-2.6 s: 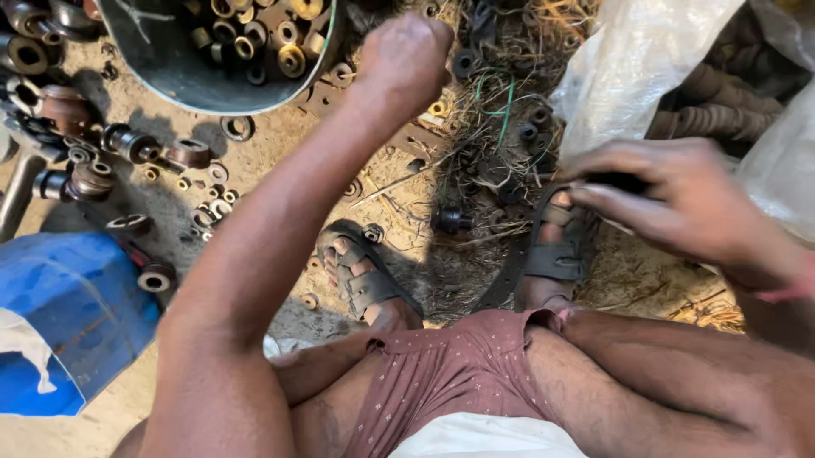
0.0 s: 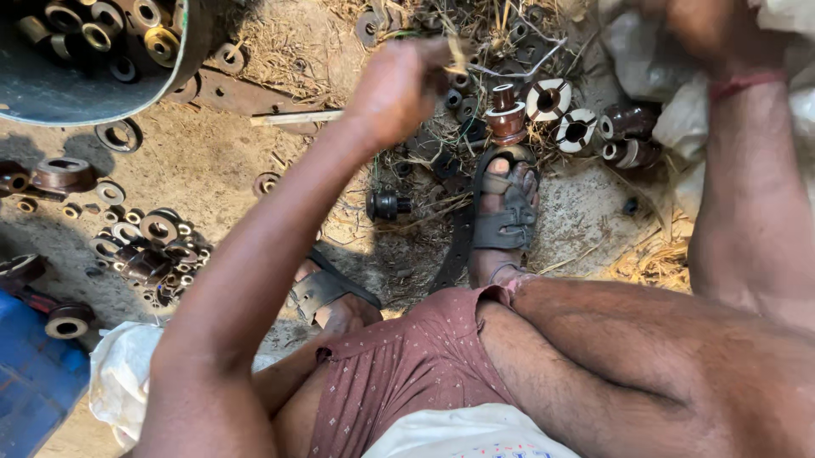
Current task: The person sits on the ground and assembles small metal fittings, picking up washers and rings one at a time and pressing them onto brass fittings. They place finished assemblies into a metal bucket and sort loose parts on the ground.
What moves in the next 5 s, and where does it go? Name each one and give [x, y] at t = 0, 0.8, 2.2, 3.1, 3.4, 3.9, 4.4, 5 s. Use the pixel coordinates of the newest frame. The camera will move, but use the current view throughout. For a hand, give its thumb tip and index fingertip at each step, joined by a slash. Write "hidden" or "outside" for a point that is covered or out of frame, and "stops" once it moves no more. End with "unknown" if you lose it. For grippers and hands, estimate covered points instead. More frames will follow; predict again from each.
translucent white plastic sack: [675, 64] [652, 92] stops
curved dark perforated strip: [456, 248] [456, 248] [456, 248] [456, 248] [453, 253] [436, 270] [411, 206] [416, 228]
rusty flat metal bar: [248, 99] [248, 99] [248, 99] [248, 99] [248, 99] [248, 99] [276, 142] [232, 143]
bent white wire: [522, 70] [522, 70] [522, 70] [522, 70] [522, 70] [522, 70] [522, 70] [462, 83]
small brass bushing: [456, 55] hidden [504, 115] [334, 151] hidden hidden hidden hidden
brown ceramic insulator: [506, 117] [477, 140] hidden hidden hidden hidden hidden hidden
left hand: [449, 73]/[466, 59] [466, 155]/[459, 116] [500, 115]/[510, 99] [323, 159]/[338, 150] [362, 115]/[365, 104] [353, 106]/[344, 110] [311, 134]/[315, 139] [395, 84]/[412, 69]
right hand: [587, 41]/[592, 5] [596, 134]/[599, 114] [519, 124]/[518, 109] [479, 128]/[497, 129] [447, 178]/[476, 153] [462, 207]/[478, 195] [439, 221]/[461, 204] [499, 101]/[487, 77]

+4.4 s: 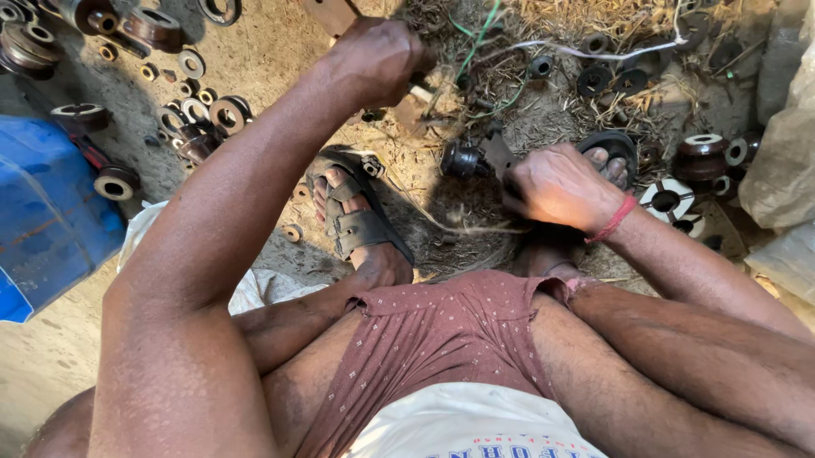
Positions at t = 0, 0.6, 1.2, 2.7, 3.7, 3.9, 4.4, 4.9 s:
curved dark perforated strip: [503, 172] [563, 187] stops
rusty flat metal bar: [369, 64] [327, 46] stops
bent white wire: [592, 53] [611, 47] [544, 169] stops
large brass washer: hidden hidden hidden hidden hidden [686, 55] [656, 83] [799, 73]
left hand: [402, 68]/[405, 75] [519, 36]/[542, 24] [517, 68]/[513, 60] [589, 72]/[626, 31] [601, 33]/[628, 16] [561, 42]/[580, 32] [549, 66]/[569, 41] [512, 14]/outside
right hand: [505, 200]/[533, 189] [624, 88]/[622, 58] [664, 85]/[670, 85] [626, 107]/[636, 84] [643, 109]/[658, 97] [666, 53]/[680, 41] [632, 89]/[650, 61] [561, 105]/[576, 89]

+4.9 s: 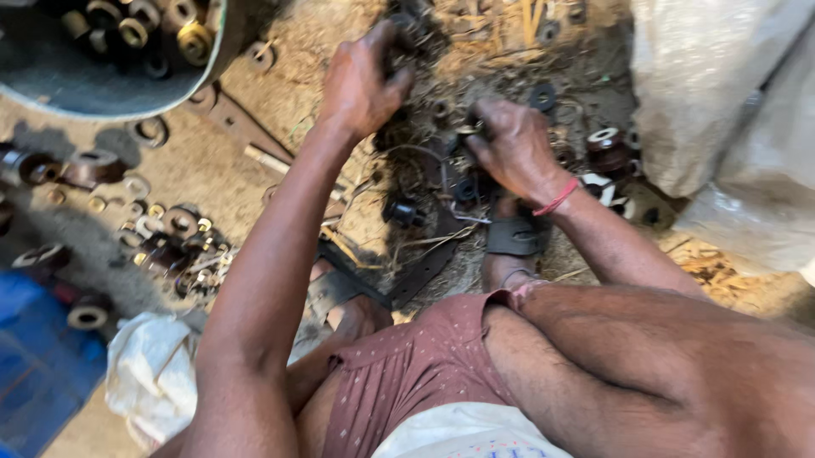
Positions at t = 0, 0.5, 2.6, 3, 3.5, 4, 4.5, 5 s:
large brass washer: [638, 72] outside hidden hidden hidden hidden hidden hidden
handful of brass fittings: hidden hidden hidden hidden [370, 41] [431, 57] [465, 96] hidden
small dirty metal washer: hidden hidden hidden outside [528, 1] [538, 23] [495, 72] [508, 87]
left hand: [404, 73]/[406, 47] [505, 66]/[485, 49] unknown
right hand: [471, 135]/[479, 118] outside [514, 54]/[511, 33] [535, 10]/outside outside [555, 10]/[539, 22] [497, 85]/[503, 54] [501, 100]/[503, 84]

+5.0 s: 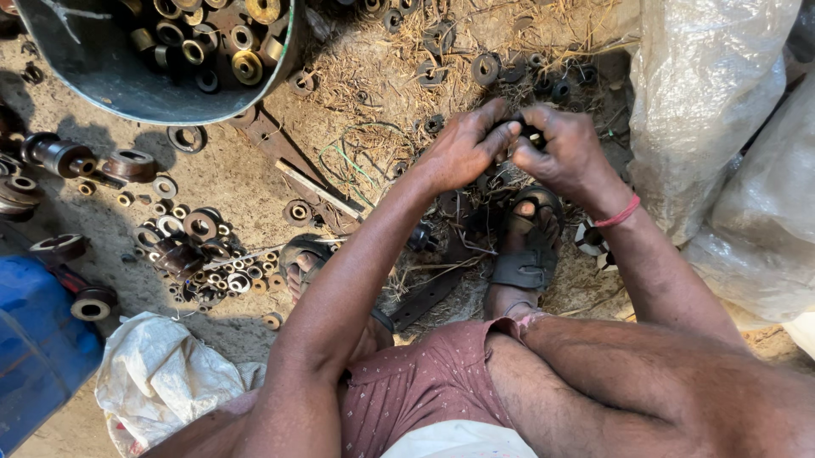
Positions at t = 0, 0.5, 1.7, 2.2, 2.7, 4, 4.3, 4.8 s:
handful of brass fittings: hidden hidden hidden [471, 160] hidden [489, 124] [489, 121] [503, 131]
small dirty metal washer: [525, 132] [507, 141] [513, 147] hidden hidden hidden hidden hidden
thick brass ring: [485, 69] [485, 69] [485, 69] [485, 69] [475, 74] [526, 119] [521, 133] [538, 137]
left hand: [516, 127]/[502, 131] [516, 122]/[505, 112] [517, 135]/[503, 119] [501, 126]/[491, 141] [466, 141]/[451, 150] [524, 133]/[524, 117] [524, 134]/[513, 115] [533, 145]/[524, 129]
right hand: [517, 143]/[520, 130] [512, 155]/[512, 141] [518, 153]/[514, 144] [527, 104]/[523, 101] [481, 89]/[478, 58] [544, 97]/[521, 118] [532, 106]/[535, 131] [555, 103]/[532, 125]

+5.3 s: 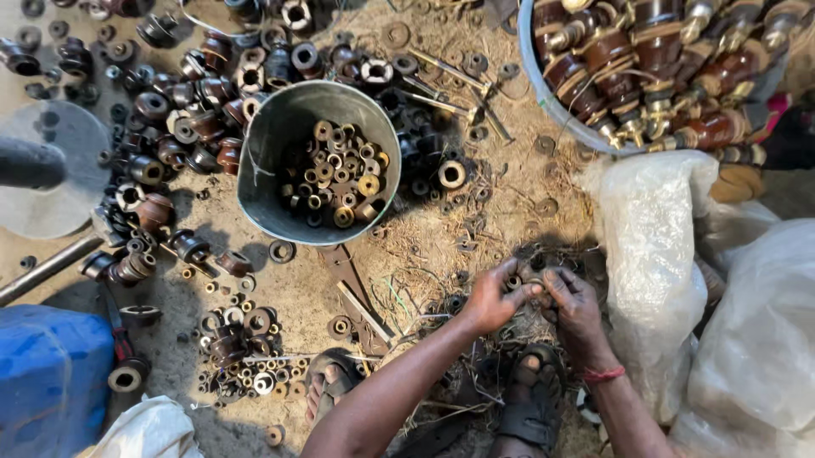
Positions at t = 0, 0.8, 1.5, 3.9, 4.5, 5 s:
translucent white plastic sack: [652, 267] [652, 267] [652, 267] [706, 252] [731, 331] [715, 335]
thick brass ring: [535, 285] [538, 276] [549, 302] hidden hidden hidden
left hand: [539, 292]/[528, 279] [538, 277]/[520, 257] [530, 312]/[545, 295] [370, 173]/[367, 160] [528, 191]/[530, 169] [568, 269]/[587, 249]
right hand: [549, 274]/[537, 280] [548, 281]/[542, 278] [553, 301]/[548, 299] [600, 170]/[600, 148] [781, 278]/outside [770, 285]/[789, 268]

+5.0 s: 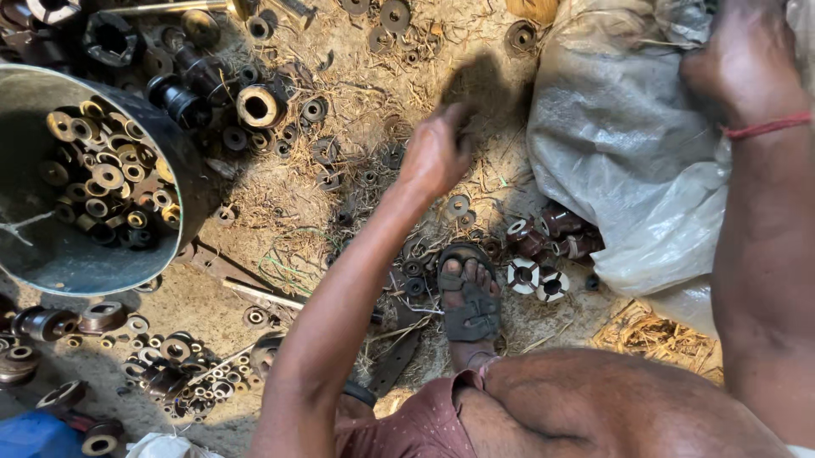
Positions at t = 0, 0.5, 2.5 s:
translucent white plastic sack: [624, 153] [649, 149] [649, 149]
left hand: [460, 134]/[474, 99] [502, 54]/[524, 26] [388, 165]/[403, 149]
right hand: [687, 50]/[709, 16] [581, 102]/[592, 76] [463, 27]/[453, 23]

